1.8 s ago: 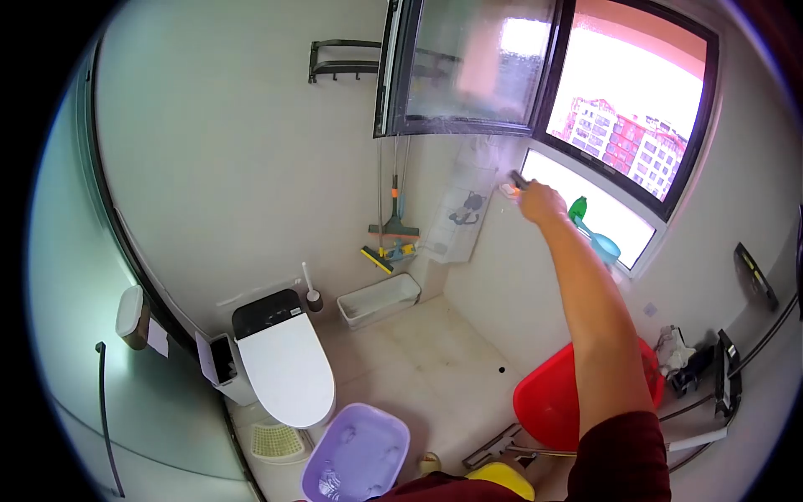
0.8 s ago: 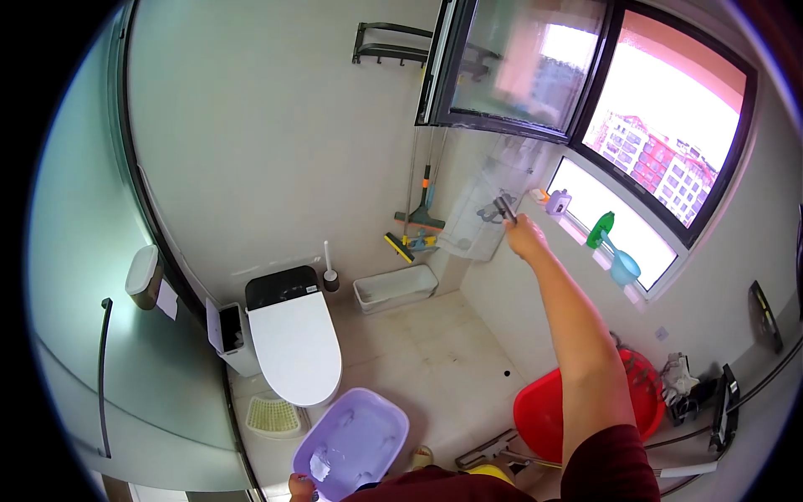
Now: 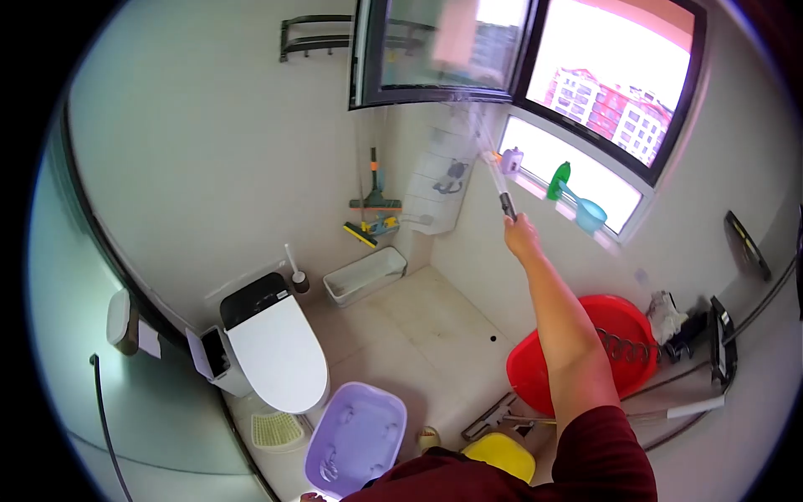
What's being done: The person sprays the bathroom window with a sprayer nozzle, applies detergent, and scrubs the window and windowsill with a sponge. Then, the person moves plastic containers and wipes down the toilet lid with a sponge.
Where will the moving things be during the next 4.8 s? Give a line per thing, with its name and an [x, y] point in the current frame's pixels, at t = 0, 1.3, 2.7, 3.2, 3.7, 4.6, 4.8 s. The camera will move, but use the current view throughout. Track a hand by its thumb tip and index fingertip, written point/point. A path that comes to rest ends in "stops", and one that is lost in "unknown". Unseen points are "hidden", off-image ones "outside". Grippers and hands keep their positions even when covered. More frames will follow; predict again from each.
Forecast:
handheld sprayer nozzle: [507, 206] [603, 334] hidden [582, 276] [607, 246] [614, 238] [617, 242]
left hand: [319, 497]/[318, 494] [336, 435]/[338, 442] unknown
right hand: [505, 220]/[514, 224] [601, 341]/[597, 351] unknown

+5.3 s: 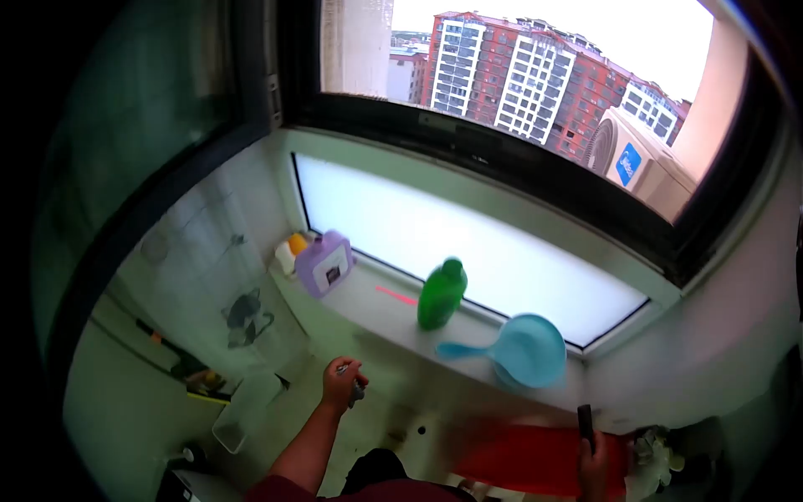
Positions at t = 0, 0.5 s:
handheld sprayer nozzle: [586, 424] [661, 480]
grey scouring sponge: [354, 387] outside
left hand: [357, 367]/[357, 369] outside
right hand: [584, 441]/[587, 432] [660, 501]/[675, 478]

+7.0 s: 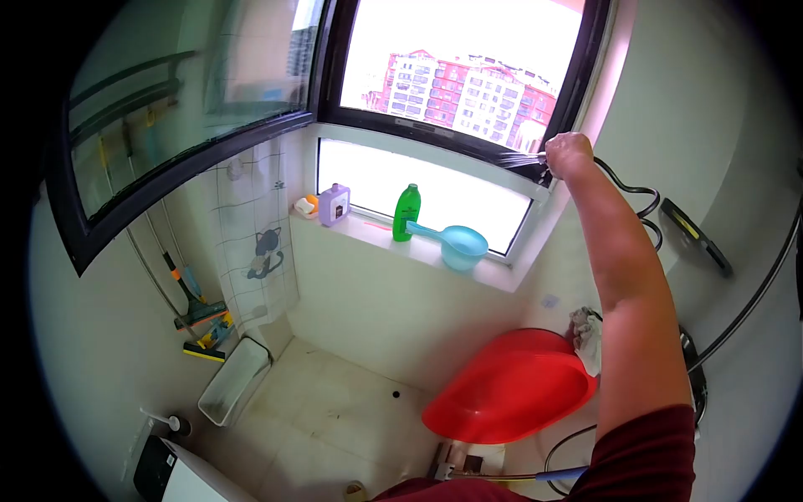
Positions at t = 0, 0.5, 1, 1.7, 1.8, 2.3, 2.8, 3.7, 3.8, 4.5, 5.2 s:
handheld sprayer nozzle: hidden hidden hidden [473, 398] [468, 395] [432, 345] [409, 254] [396, 201] [395, 199] [387, 156] [376, 173]
purple detergent bottle: [334, 205] [334, 205] [334, 205] [334, 205] [334, 205] [334, 198] [325, 225] [323, 234] [323, 233] [321, 257] [336, 368]
soap dish with orange soap: [307, 206] [307, 206] [307, 206] [307, 206] [307, 206] [307, 206] [307, 206] [307, 206] [311, 205] [308, 234] [307, 331]
white soap bar: [304, 206] [304, 206] [304, 206] [304, 206] [304, 206] [304, 206] [304, 206] [304, 206] [302, 204] [292, 229] [282, 307]

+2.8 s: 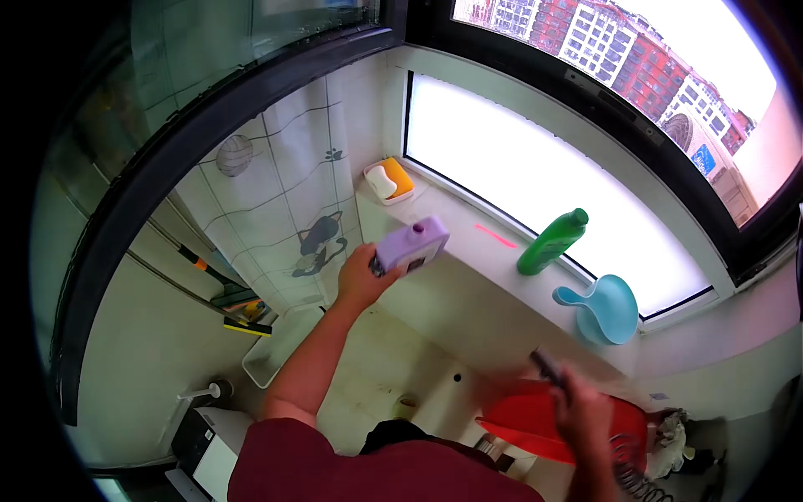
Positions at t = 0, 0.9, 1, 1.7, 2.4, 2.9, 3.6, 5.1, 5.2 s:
handheld sprayer nozzle: [547, 369] [560, 278] [558, 272] [564, 167] [558, 264] [548, 338] [534, 353] [504, 368] [521, 378]
purple detergent bottle: [412, 246] [408, 244] [407, 241] [399, 309] [400, 497] outside outside outside outside
soap dish with orange soap: [391, 179] [391, 179] [392, 179] [382, 250] [368, 447] [310, 484] [298, 496] outside outside
white soap bar: [380, 182] [380, 182] [377, 175] [357, 231] [335, 370] [330, 454] [330, 454] [330, 454] hidden
left hand: [402, 270]/[383, 253] [382, 244]/[389, 223] [383, 241]/[390, 220] [368, 309]/[377, 291] [366, 499]/[375, 491] outside outside outside outside
right hand: [553, 395]/[565, 367] [573, 302]/[578, 276] [572, 297]/[577, 271] [586, 184]/[592, 171] [594, 281]/[592, 265] [576, 349]/[584, 335] [563, 372]/[566, 357] [523, 388]/[534, 376] [533, 395]/[548, 382]

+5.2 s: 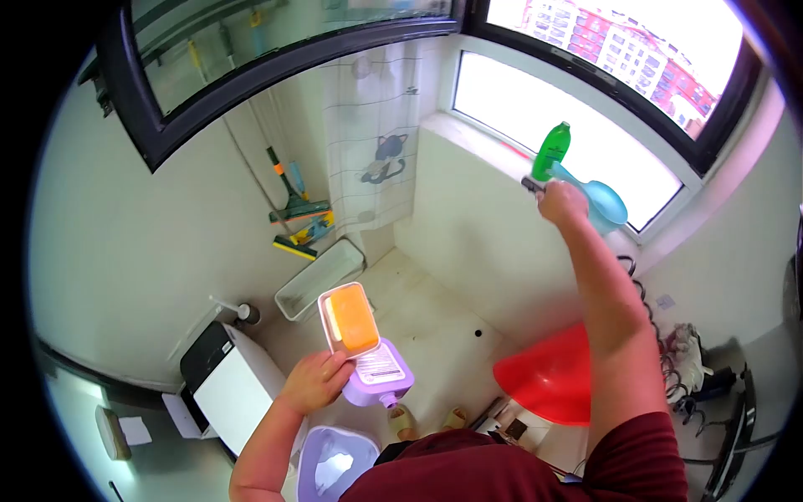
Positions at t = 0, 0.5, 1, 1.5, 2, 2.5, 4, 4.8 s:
handheld sprayer nozzle: [532, 186] [614, 275] [655, 335] [616, 355] [583, 374] [579, 382] [519, 355] [504, 347]
purple detergent bottle: [378, 374] [392, 369] [406, 366] [484, 355] [614, 304] [623, 285] hidden hidden
soap dish with orange soap: [350, 320] [373, 309] [401, 305] [491, 296] [624, 264] [629, 259] hidden hidden
left hand: [342, 379]/[350, 367] [351, 366]/[361, 356] [369, 355]/[385, 348] [466, 336]/[470, 333] [603, 286]/[620, 281] [612, 280]/[622, 267] [370, 301]/[368, 303] [384, 307]/[379, 311]
right hand: [541, 195]/[552, 196] [618, 286]/[624, 289] [655, 346]/[660, 351] [617, 366]/[622, 370] [581, 382]/[583, 381] [580, 390]/[579, 388] [520, 360]/[523, 357] [504, 351]/[505, 351]

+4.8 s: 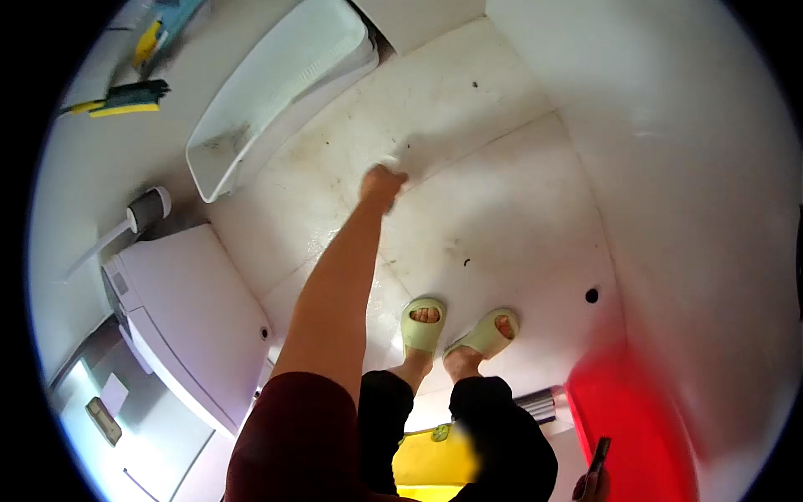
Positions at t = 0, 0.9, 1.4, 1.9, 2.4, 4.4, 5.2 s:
handheld sprayer nozzle: [600, 456] hidden hidden outside outside hidden hidden

